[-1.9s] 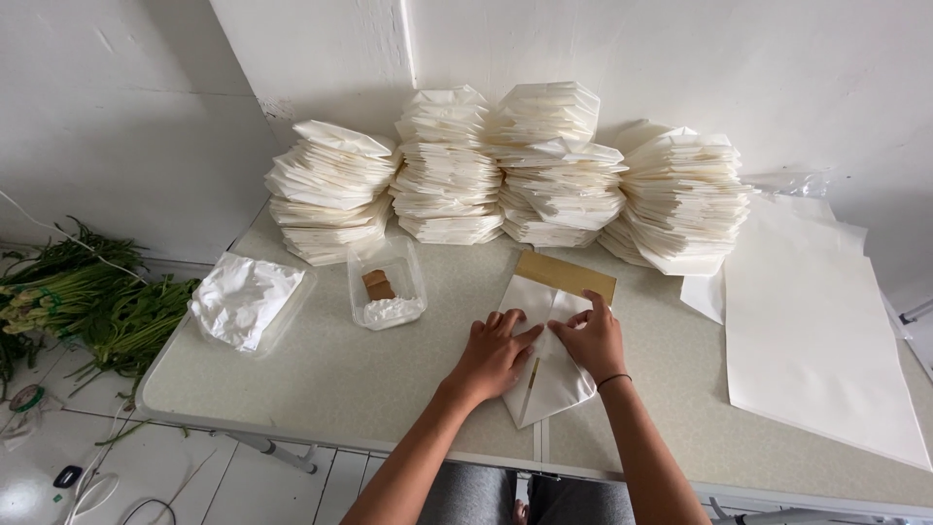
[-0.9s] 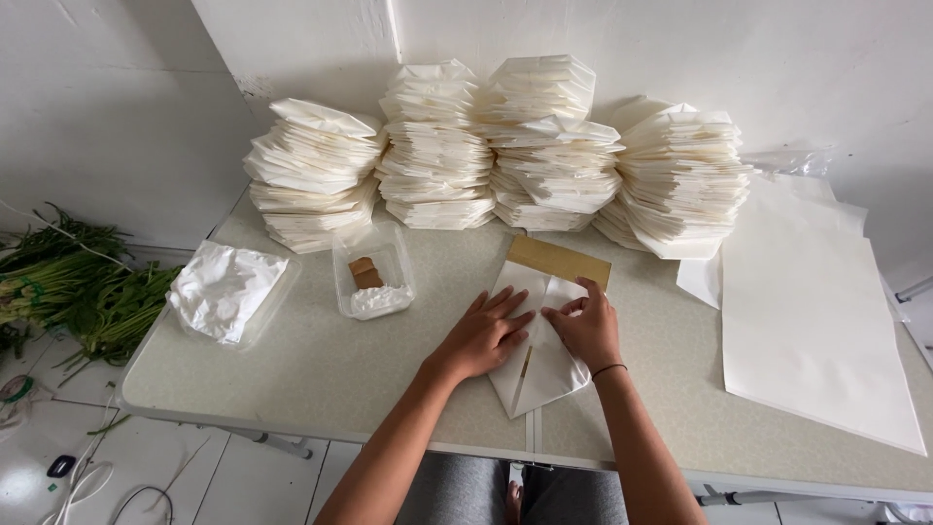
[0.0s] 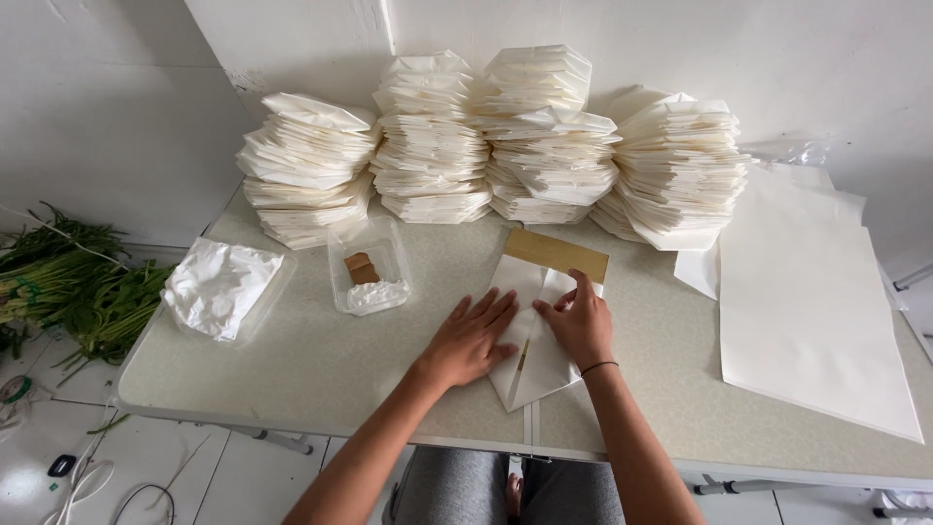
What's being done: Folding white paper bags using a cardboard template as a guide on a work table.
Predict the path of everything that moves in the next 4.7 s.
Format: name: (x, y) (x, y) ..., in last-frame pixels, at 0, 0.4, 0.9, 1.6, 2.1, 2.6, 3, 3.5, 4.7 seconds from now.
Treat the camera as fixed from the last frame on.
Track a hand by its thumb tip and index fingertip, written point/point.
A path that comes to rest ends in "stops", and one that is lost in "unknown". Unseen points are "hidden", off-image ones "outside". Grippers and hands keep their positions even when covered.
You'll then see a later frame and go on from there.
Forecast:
white paper bag being folded: (534, 330) (534, 331) (533, 333) (538, 323) (540, 325) (541, 328) (534, 346) (531, 382) (531, 379)
gold cardboard template: (555, 257) (556, 257) (558, 258) (557, 253) (554, 254) (551, 254) (531, 261) (540, 295) (536, 297)
left hand: (516, 345)/(519, 306) (492, 394)/(489, 343) (496, 464)/(508, 416) (536, 371)/(553, 330) (537, 366)/(548, 339) (530, 360)/(544, 347) (527, 379)/(544, 349) (500, 470)/(513, 420) (514, 461)/(516, 459)
right hand: (535, 304)/(569, 273) (538, 306)/(570, 274) (538, 305)/(570, 276) (542, 295)/(573, 265) (560, 349)/(598, 306) (521, 400)/(594, 336) (523, 448)/(566, 363) (556, 469)/(555, 421) (540, 471)/(538, 445)

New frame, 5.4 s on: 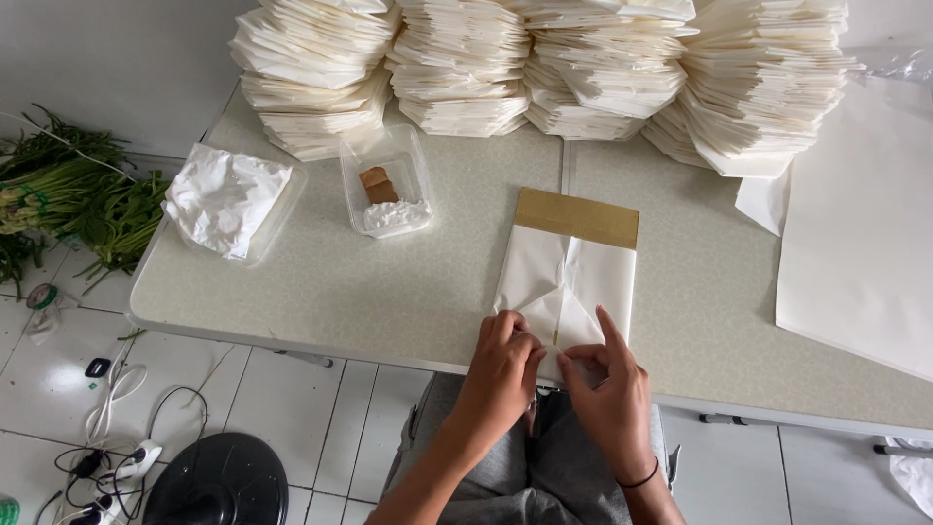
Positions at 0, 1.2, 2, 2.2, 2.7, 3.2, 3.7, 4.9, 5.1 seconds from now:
left hand: (543, 350)/(536, 355) (553, 337)/(531, 300) (546, 347)/(534, 295) (542, 344)/(534, 293) (541, 348)/(539, 297) (547, 349)/(544, 312) (550, 346)/(548, 316) (540, 317)/(547, 314) (550, 306)/(550, 295)
right hand: (563, 362)/(598, 308) (557, 376)/(555, 342) (578, 344)/(600, 288) (572, 345)/(596, 280) (577, 317)/(587, 263) (576, 314)/(580, 269) (577, 320)/(590, 269) (579, 331)/(573, 288) (576, 313)/(582, 276)

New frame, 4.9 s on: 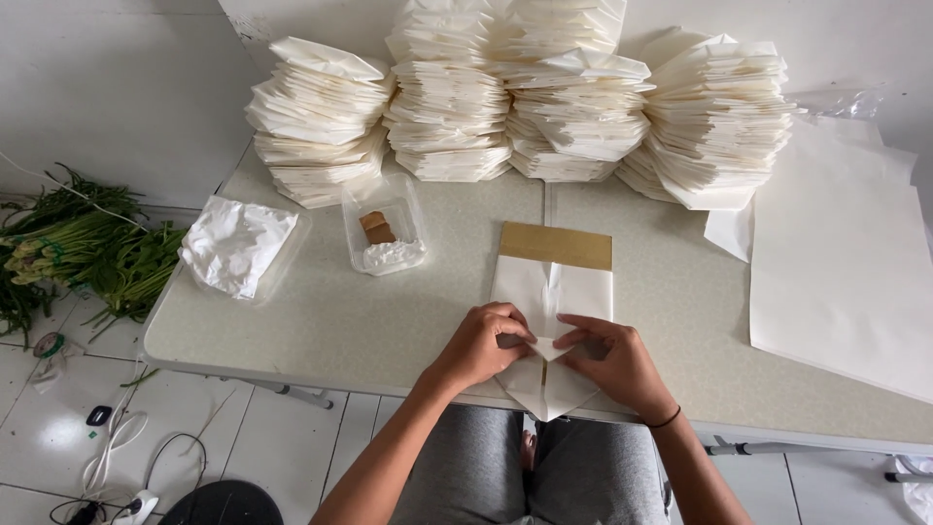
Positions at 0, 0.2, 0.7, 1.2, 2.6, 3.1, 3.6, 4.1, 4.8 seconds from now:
left hand: (529, 346)/(535, 343) (537, 335)/(537, 325) (542, 317)/(542, 313) (536, 331)/(537, 315) (523, 408)/(538, 376) (542, 406)/(547, 353) (542, 395)/(551, 373) (537, 398)/(548, 382) (549, 371)/(546, 362)
right hand: (566, 358)/(558, 317) (562, 341)/(567, 306) (558, 323)/(566, 292) (562, 344)/(574, 297) (560, 445)/(563, 344) (559, 395)/(586, 321) (564, 380)/(582, 317) (558, 374)/(576, 320) (550, 373)/(556, 322)

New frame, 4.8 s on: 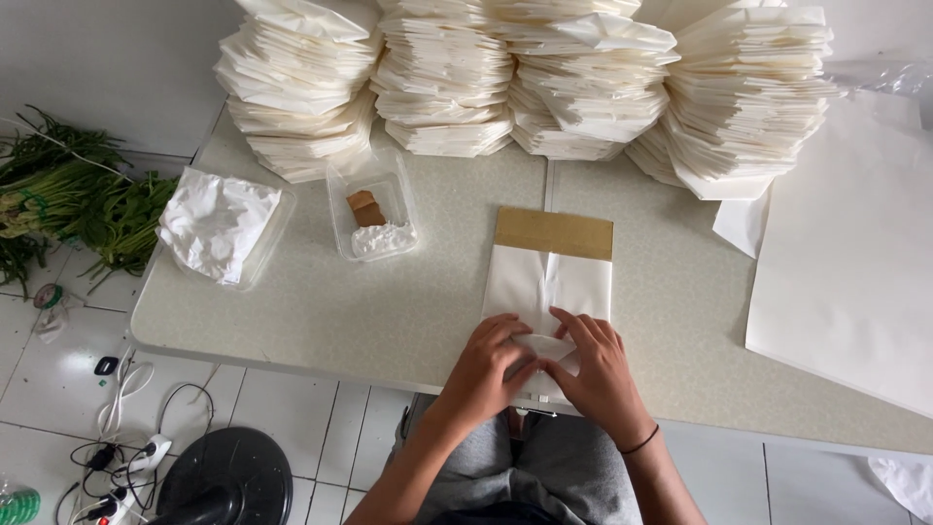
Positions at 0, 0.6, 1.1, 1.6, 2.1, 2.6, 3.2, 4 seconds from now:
white paper bag being folded: (547, 312) (542, 320) (542, 326) (544, 319) (541, 321) (538, 327) (546, 329) (602, 272)
gold cardboard template: (554, 233) (546, 236) (548, 243) (548, 238) (546, 237) (539, 237) (534, 239) (497, 248)
left hand: (539, 365)/(536, 355) (539, 377)/(541, 368) (518, 385)/(529, 381) (513, 375)/(526, 371) (515, 418)/(530, 376) (488, 410)/(494, 368) (496, 426)/(507, 387) (506, 223)/(471, 185)
right hand: (539, 364)/(550, 313) (564, 376)/(557, 354) (560, 401)/(554, 383) (559, 381)/(551, 368) (551, 412)/(555, 374) (562, 417)/(597, 365) (568, 418)/(603, 381) (678, 276)/(730, 238)

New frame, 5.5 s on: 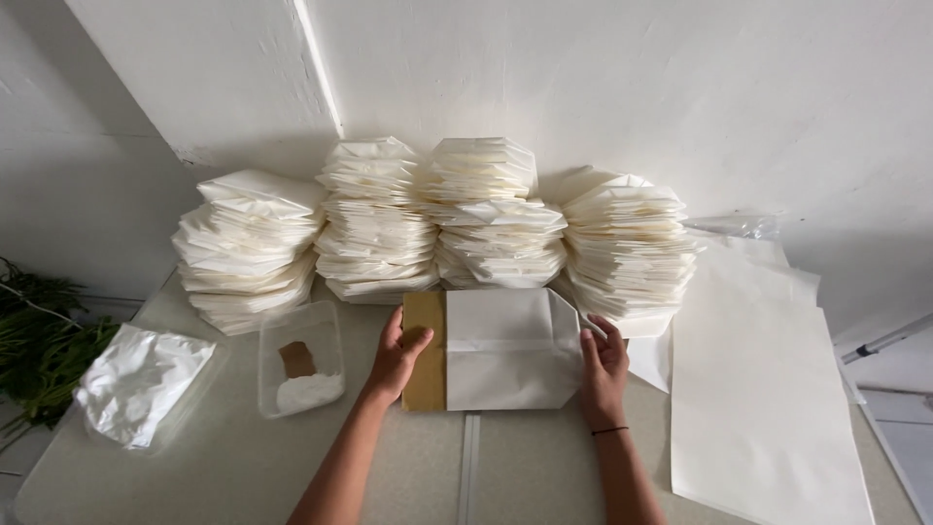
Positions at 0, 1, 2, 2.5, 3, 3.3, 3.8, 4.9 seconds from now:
white paper bag being folded: (513, 350) (520, 352) (621, 366) (620, 362) (838, 384) (814, 361) (569, 255) (470, 162)
gold cardboard template: (427, 353) (430, 352) (482, 357) (478, 350) (486, 380) (486, 411) (488, 400) (477, 387)
left hand: (432, 332)/(405, 310) (435, 336)/(423, 308) (429, 329)/(422, 328) (416, 327)/(424, 312) (427, 337)/(439, 313) (439, 353)/(448, 316) (424, 338)/(444, 304) (422, 333)/(442, 300)
right hand: (591, 333)/(593, 317) (589, 337)/(604, 317) (683, 356)/(697, 339) (670, 371)/(672, 333) (791, 412)/(796, 395) (762, 383)/(770, 351) (638, 287)/(637, 222) (457, 152)/(460, 120)

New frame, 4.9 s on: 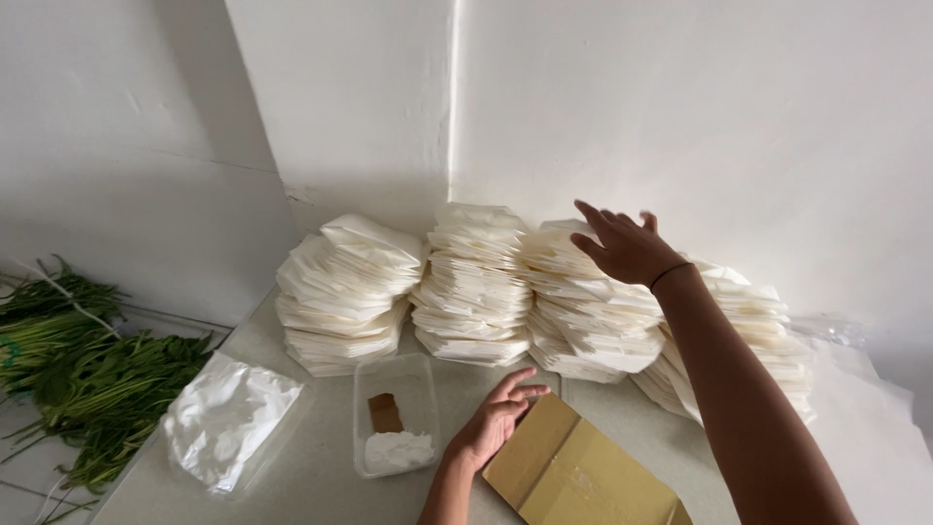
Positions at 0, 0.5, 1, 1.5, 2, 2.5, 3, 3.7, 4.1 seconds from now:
white paper bag being folded: (571, 236) (588, 204) stops
leaning stack of folded white paper bags: (746, 335) (746, 335) (728, 335) (723, 334) (719, 334) (719, 333) (705, 332) (698, 332) (706, 333)
right hand: (581, 231)/(581, 200) (880, 389)/(869, 385) (804, 362)/(800, 363) (814, 388)/(795, 377) (800, 374)/(780, 366) (841, 326)/(817, 318) (801, 299)/(771, 295) (796, 296)/(776, 286) (784, 449)/(840, 420)

